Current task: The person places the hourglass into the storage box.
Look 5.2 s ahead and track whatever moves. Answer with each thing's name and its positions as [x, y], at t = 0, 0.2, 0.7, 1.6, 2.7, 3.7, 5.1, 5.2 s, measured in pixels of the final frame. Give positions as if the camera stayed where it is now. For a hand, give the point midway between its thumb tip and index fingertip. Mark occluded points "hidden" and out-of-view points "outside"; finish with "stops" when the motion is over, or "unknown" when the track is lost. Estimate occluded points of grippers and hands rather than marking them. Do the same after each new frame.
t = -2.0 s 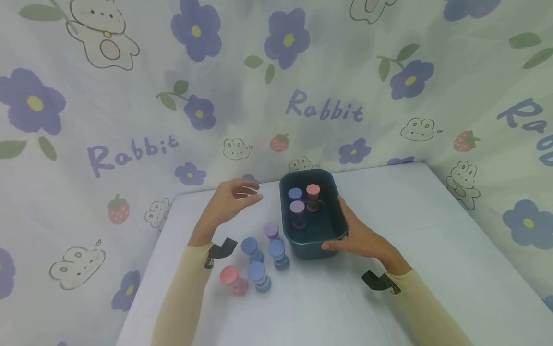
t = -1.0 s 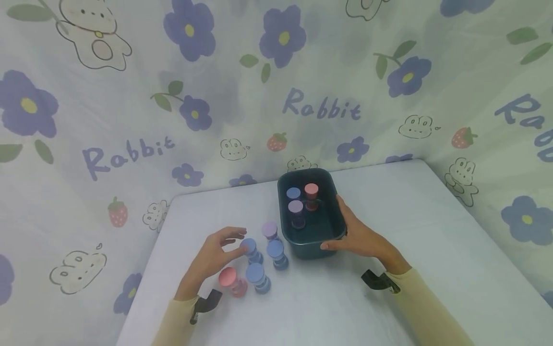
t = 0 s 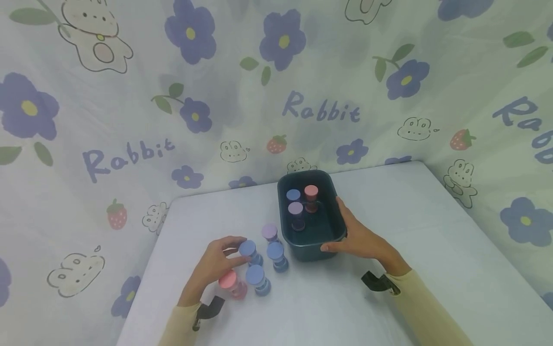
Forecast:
blue hourglass: [251, 254] [250, 253] [247, 246] [247, 219] [277, 187] [304, 183] [321, 201] [322, 203]
left hand: [238, 251] [238, 250] [234, 241] [233, 214] [263, 180] [294, 175] [311, 195] [312, 197]

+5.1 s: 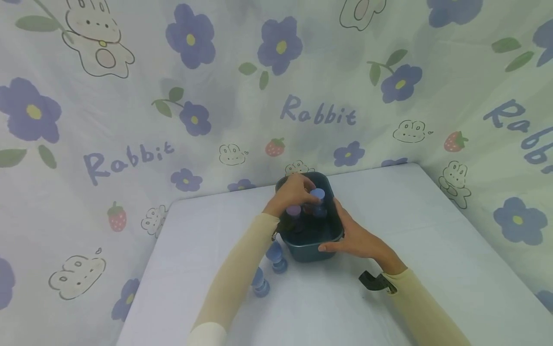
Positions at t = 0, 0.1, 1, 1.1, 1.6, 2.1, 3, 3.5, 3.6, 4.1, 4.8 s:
blue hourglass: [318, 202] [319, 204] [316, 209] [317, 209] [315, 210] [313, 211] stops
left hand: [309, 196] [309, 198] [307, 203] [307, 203] [306, 205] [304, 206] [291, 193] [262, 205] [255, 208] [224, 227] [213, 259]

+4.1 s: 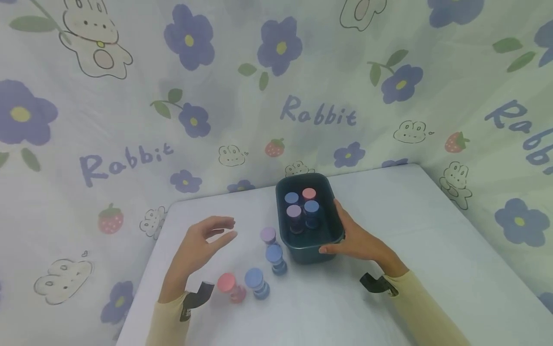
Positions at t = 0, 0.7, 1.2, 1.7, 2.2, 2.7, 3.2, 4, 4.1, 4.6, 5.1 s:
pink hourglass: [231, 287] [231, 287] [231, 289] [227, 296] [226, 292] [222, 272] [229, 250] [264, 224] [267, 222] [282, 218] [292, 222]
left hand: [224, 229] [213, 262] [215, 280] [217, 291] [213, 286] [209, 265] [218, 243] [254, 214] [257, 212] [273, 208] [283, 214]

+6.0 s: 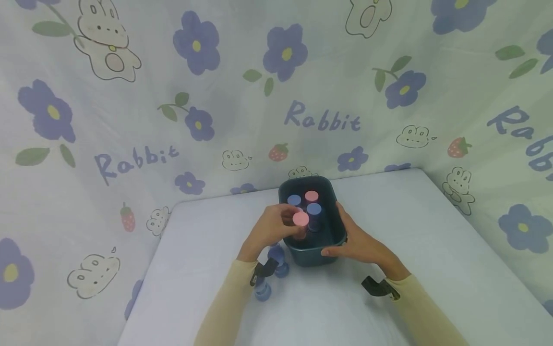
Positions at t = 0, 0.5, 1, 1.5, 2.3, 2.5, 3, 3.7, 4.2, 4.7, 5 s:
left hand: [294, 222] [294, 225] [294, 228] [295, 233] [293, 234] [292, 233] [287, 227] [235, 243] [236, 263] [247, 281] [249, 284]

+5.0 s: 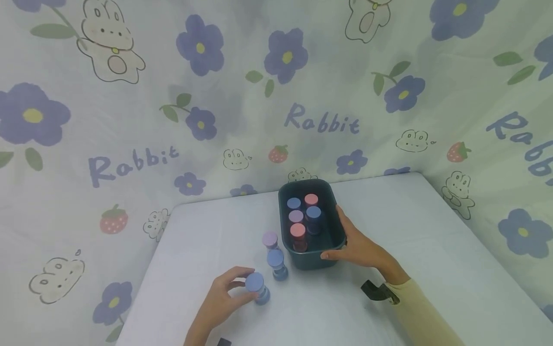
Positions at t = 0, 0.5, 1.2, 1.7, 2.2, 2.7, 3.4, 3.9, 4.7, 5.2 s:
blue hourglass: [257, 287] [259, 289] [257, 273] [260, 250] [271, 230] [288, 224] [299, 233] [302, 238] stops
left hand: [247, 284] [248, 285] [245, 268] [246, 244] [257, 224] [277, 219] [290, 228] [296, 237] [295, 242] [294, 243]

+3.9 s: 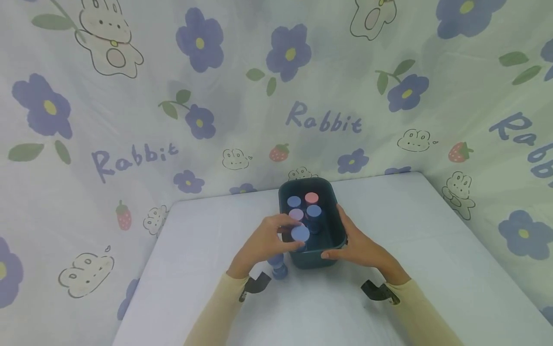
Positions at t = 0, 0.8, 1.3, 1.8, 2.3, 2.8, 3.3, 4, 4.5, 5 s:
left hand: [294, 237] [293, 241] [291, 241] [293, 242] [293, 243] [293, 247] [285, 229] [249, 219] [253, 224] [255, 231]

